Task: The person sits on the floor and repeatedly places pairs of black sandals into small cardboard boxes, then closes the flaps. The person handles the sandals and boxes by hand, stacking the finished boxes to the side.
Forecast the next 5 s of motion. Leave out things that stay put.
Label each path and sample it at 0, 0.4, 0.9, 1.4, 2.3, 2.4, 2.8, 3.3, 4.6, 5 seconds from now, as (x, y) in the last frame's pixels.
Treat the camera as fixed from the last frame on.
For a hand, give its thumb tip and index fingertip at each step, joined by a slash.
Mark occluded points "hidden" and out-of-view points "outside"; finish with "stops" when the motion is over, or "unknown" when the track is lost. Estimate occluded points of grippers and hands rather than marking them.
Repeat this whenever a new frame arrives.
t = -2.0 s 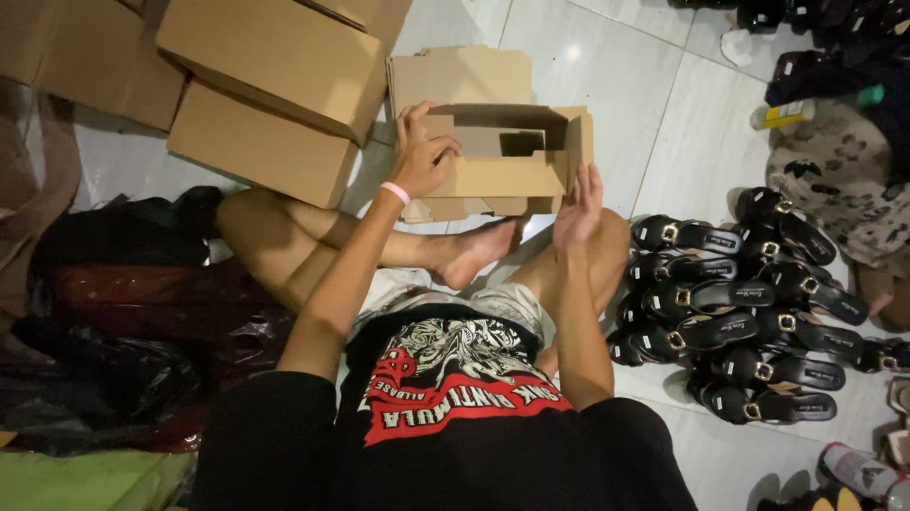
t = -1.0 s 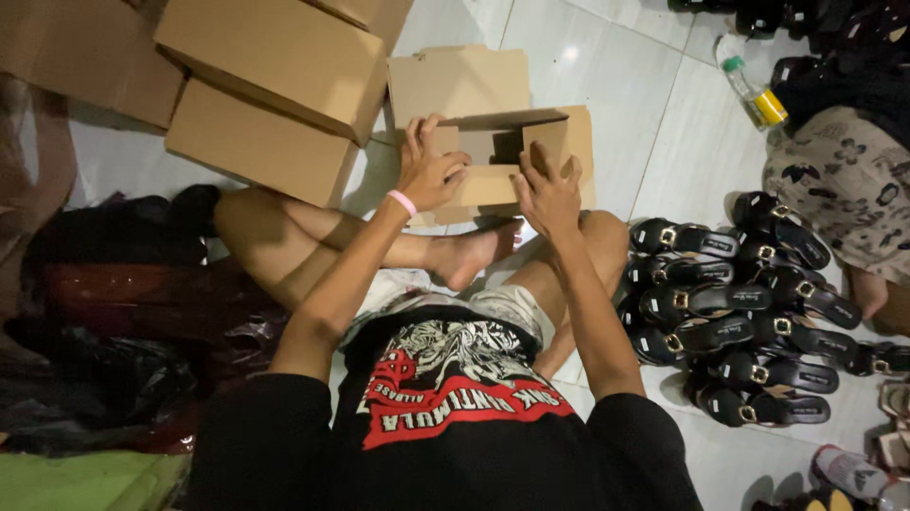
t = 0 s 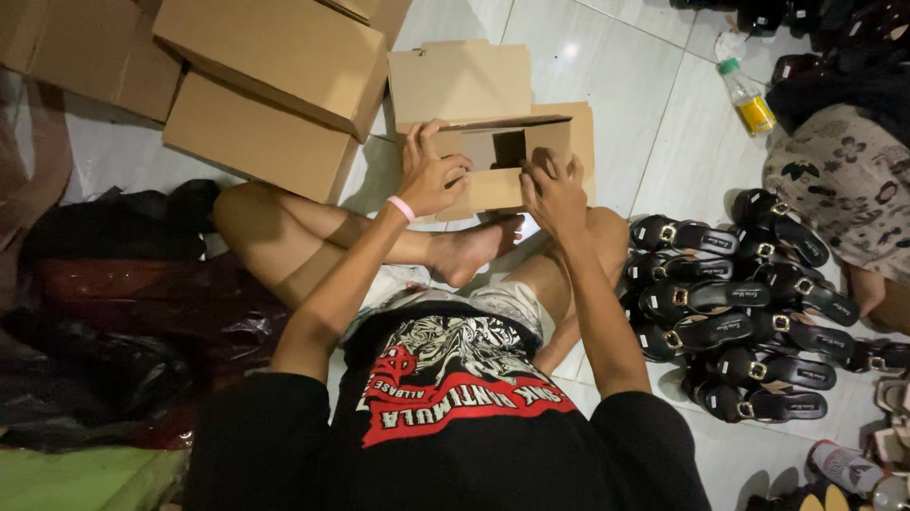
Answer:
small brown cardboard shoe box: (498, 165) (497, 165) (497, 160) (496, 165) (528, 152) stops
black sandal with gold buckle: (702, 297) (702, 297) (702, 297) (702, 297) (702, 297) (702, 297) (702, 297) (633, 239) (594, 256) (594, 268)
black sandal with gold buckle: (690, 335) (690, 335) (690, 335) (690, 335) (690, 335) (690, 335) (702, 334) (615, 261) (560, 302) (566, 312)
left hand: (465, 184)/(466, 174) (464, 180)/(465, 170) (466, 172)/(450, 141) (456, 162)/(448, 143) (449, 89)/(434, 99) (424, 123)/(412, 102) (387, 212)/(386, 204) (550, 255)/(548, 220) (525, 315)/(575, 235) (515, 327)/(578, 253)
right hand: (526, 179)/(527, 166) (538, 168)/(531, 165) (574, 131)/(571, 112) (530, 164)/(557, 122) (588, 206)/(621, 189) (629, 223)/(662, 215) (655, 308)/(692, 308) (581, 277)/(609, 269) (554, 334)/(581, 295) (556, 333)/(592, 282)

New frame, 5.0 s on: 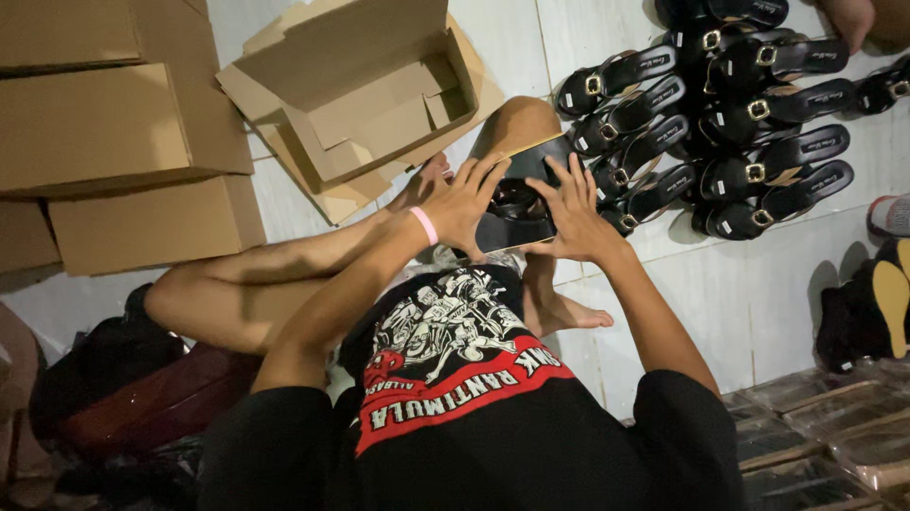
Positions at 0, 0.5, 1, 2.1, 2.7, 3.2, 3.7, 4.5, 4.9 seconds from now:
black sandal with gold buckle: (523, 168) (520, 166) (506, 175) (379, 72) (384, 86) stops
black sandal with gold buckle: (515, 227) (514, 229) (507, 224) (388, 120) stops
left hand: (482, 266)/(501, 161) (479, 273)/(494, 169) (484, 268)/(485, 169) (373, 167)/(355, 51) (361, 110)/(336, 72) (349, 132)/(321, 90) (344, 154)/(335, 93) (339, 164)/(309, 98) (364, 166)/(294, 102)
right hand: (524, 249)/(531, 182) (531, 252)/(537, 194) (546, 240)/(510, 164) (438, 128)/(397, 47) (438, 106)/(426, 62) (443, 99)/(433, 67) (466, 93)/(458, 42) (468, 114)/(451, 54) (457, 116)/(441, 49)

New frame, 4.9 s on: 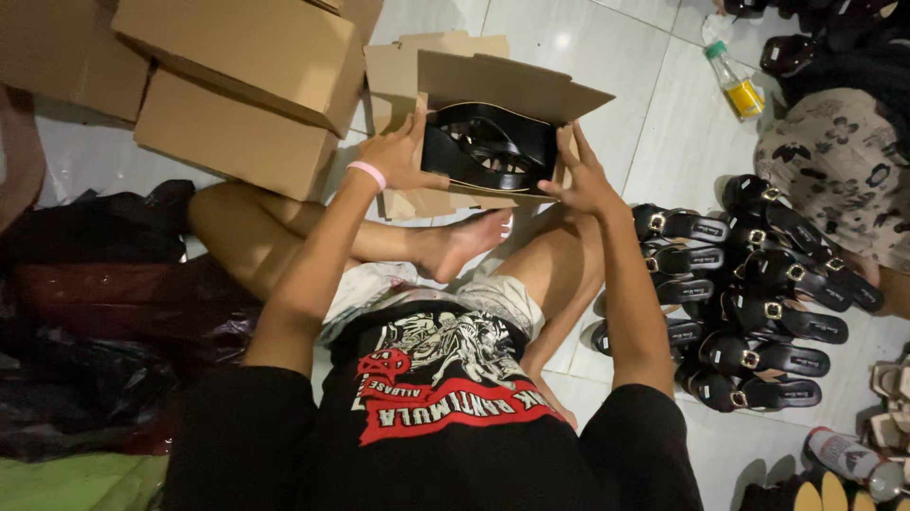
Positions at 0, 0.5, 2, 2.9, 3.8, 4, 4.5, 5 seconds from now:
small brown cardboard shoe box: (493, 136) (495, 132) (485, 146) (388, 178) (196, 117) stops
small brown cardboard shoe box: hidden hidden hidden (424, 194) (424, 194) (424, 194) (486, 157) (501, 162)
left hand: (442, 186)/(417, 104) (444, 176)/(420, 99) (457, 188)/(462, 176) (423, 226)/(373, 203) (191, 133)/(158, 128) (298, 131)/(246, 97) (436, 200)/(458, 190) (399, 144)/(379, 100)
right hand: (540, 188)/(557, 130) (525, 179)/(557, 135) (527, 203)/(501, 174) (436, 231)/(432, 151) (315, 98)/(330, 74) (395, 152)/(398, 133) (467, 247)/(474, 225) (493, 185)/(515, 188)

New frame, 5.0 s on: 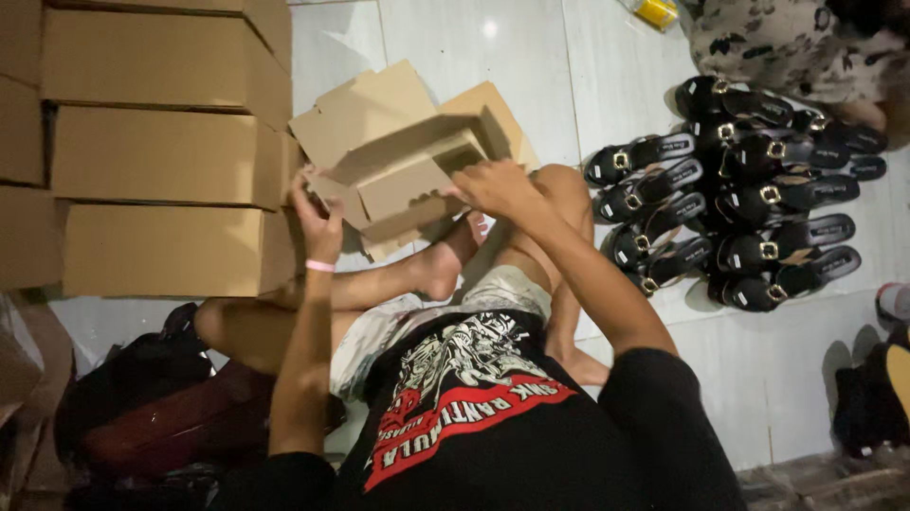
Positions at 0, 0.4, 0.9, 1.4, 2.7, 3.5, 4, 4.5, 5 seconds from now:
black sandal with gold buckle: (640, 156) (640, 156) (640, 156) (640, 156) (640, 156) (549, 185) (535, 239) (546, 246) (534, 248)
black sandal with gold buckle: (648, 190) (648, 190) (648, 190) (648, 190) (647, 190) (531, 302) (519, 292) (536, 292) (529, 289)
left hand: (344, 194)/(312, 164) (398, 205)/(395, 176) (396, 197)/(405, 194) (406, 196)/(393, 186) (335, 229)/(331, 226) (495, 218)/(511, 172) (496, 259)/(525, 218) (497, 331)/(542, 246) (501, 332)/(521, 242)
right hand: (446, 193)/(468, 186) (445, 166)/(460, 143) (470, 188)/(466, 170) (485, 147)/(489, 118) (604, 178)/(632, 160) (570, 351)/(567, 305) (562, 320)/(558, 282) (564, 314)/(556, 265) (567, 305)/(542, 245)

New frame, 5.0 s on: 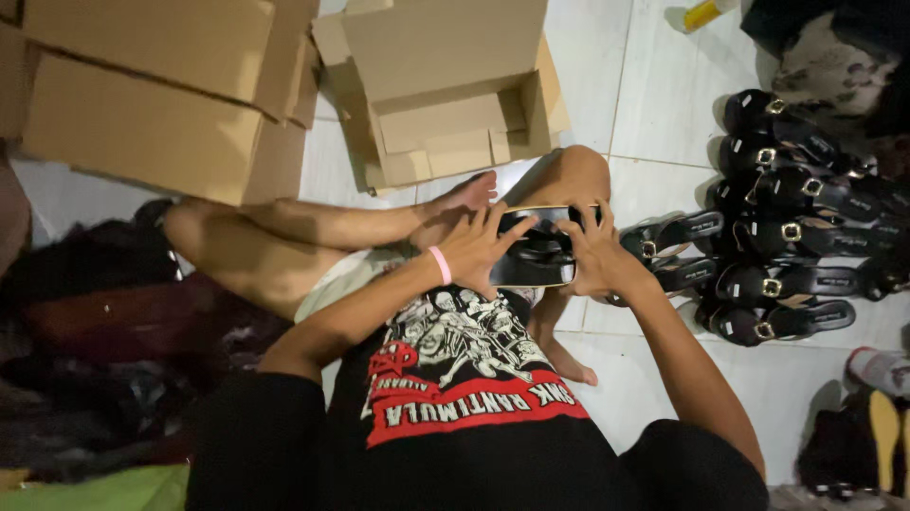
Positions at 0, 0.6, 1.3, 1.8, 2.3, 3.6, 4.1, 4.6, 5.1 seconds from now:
black sandal with gold buckle: (540, 227) (475, 94) (469, 124) (475, 121) (467, 99) (468, 87) hidden hidden hidden
black sandal with gold buckle: (529, 267) (465, 141) (461, 162) (467, 158) (452, 138) (454, 120) hidden hidden hidden
left hand: (489, 303)/(535, 216) (443, 175)/(470, 75) (438, 200)/(445, 98) (426, 157)/(429, 116) (396, 148)/(377, 99) (415, 140)/(386, 70) (401, 138)/(392, 89) (436, 154)/(442, 138) (431, 161)/(438, 138)
right hand: (562, 292)/(554, 225) (515, 159)/(501, 86) (494, 192)/(483, 111) (515, 158)/(518, 124) (548, 132)/(557, 89) (444, 15)/outside (508, 156)/(462, 132) (496, 159)/(468, 130) (512, 161)/(485, 142)

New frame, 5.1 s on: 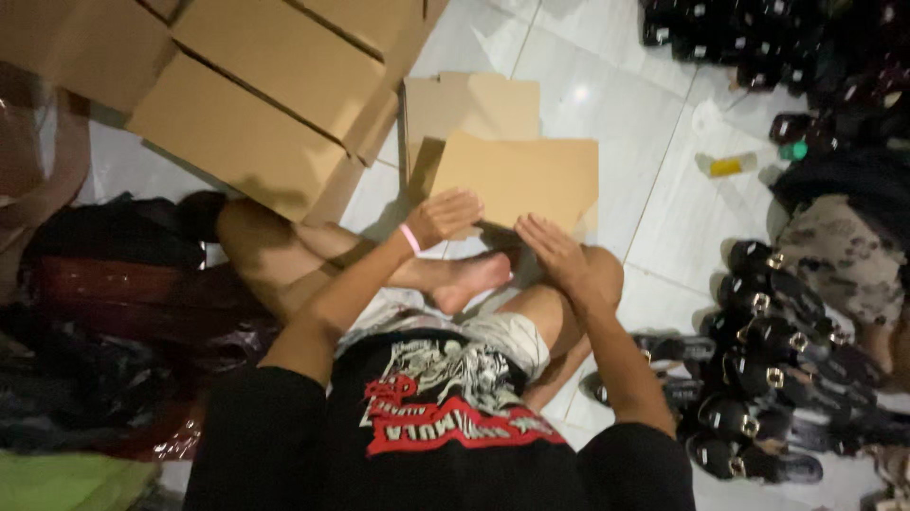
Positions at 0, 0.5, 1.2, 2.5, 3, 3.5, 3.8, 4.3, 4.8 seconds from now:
small brown cardboard shoe box: (512, 185) (489, 171) outside hidden hidden hidden hidden hidden hidden
small brown cardboard shoe box: hidden (510, 167) (510, 167) (510, 188) (500, 192) (502, 193) (506, 195) (508, 189) (524, 173)
left hand: (468, 227)/(481, 210) (472, 236)/(446, 217) outside (433, 176)/(408, 125) (464, 189)/(474, 163) (466, 186)/(475, 188) (476, 186)/(472, 155) (471, 181)/(458, 167) (419, 111)/(425, 103)
right hand: (538, 247)/(520, 225) (518, 220)/(512, 151) (578, 257)/(594, 245) (532, 223)/(550, 219) (530, 199)/(548, 185) (533, 215)/(537, 201) (572, 193)/(556, 189) (547, 197)/(580, 171) (557, 222)/(594, 226)

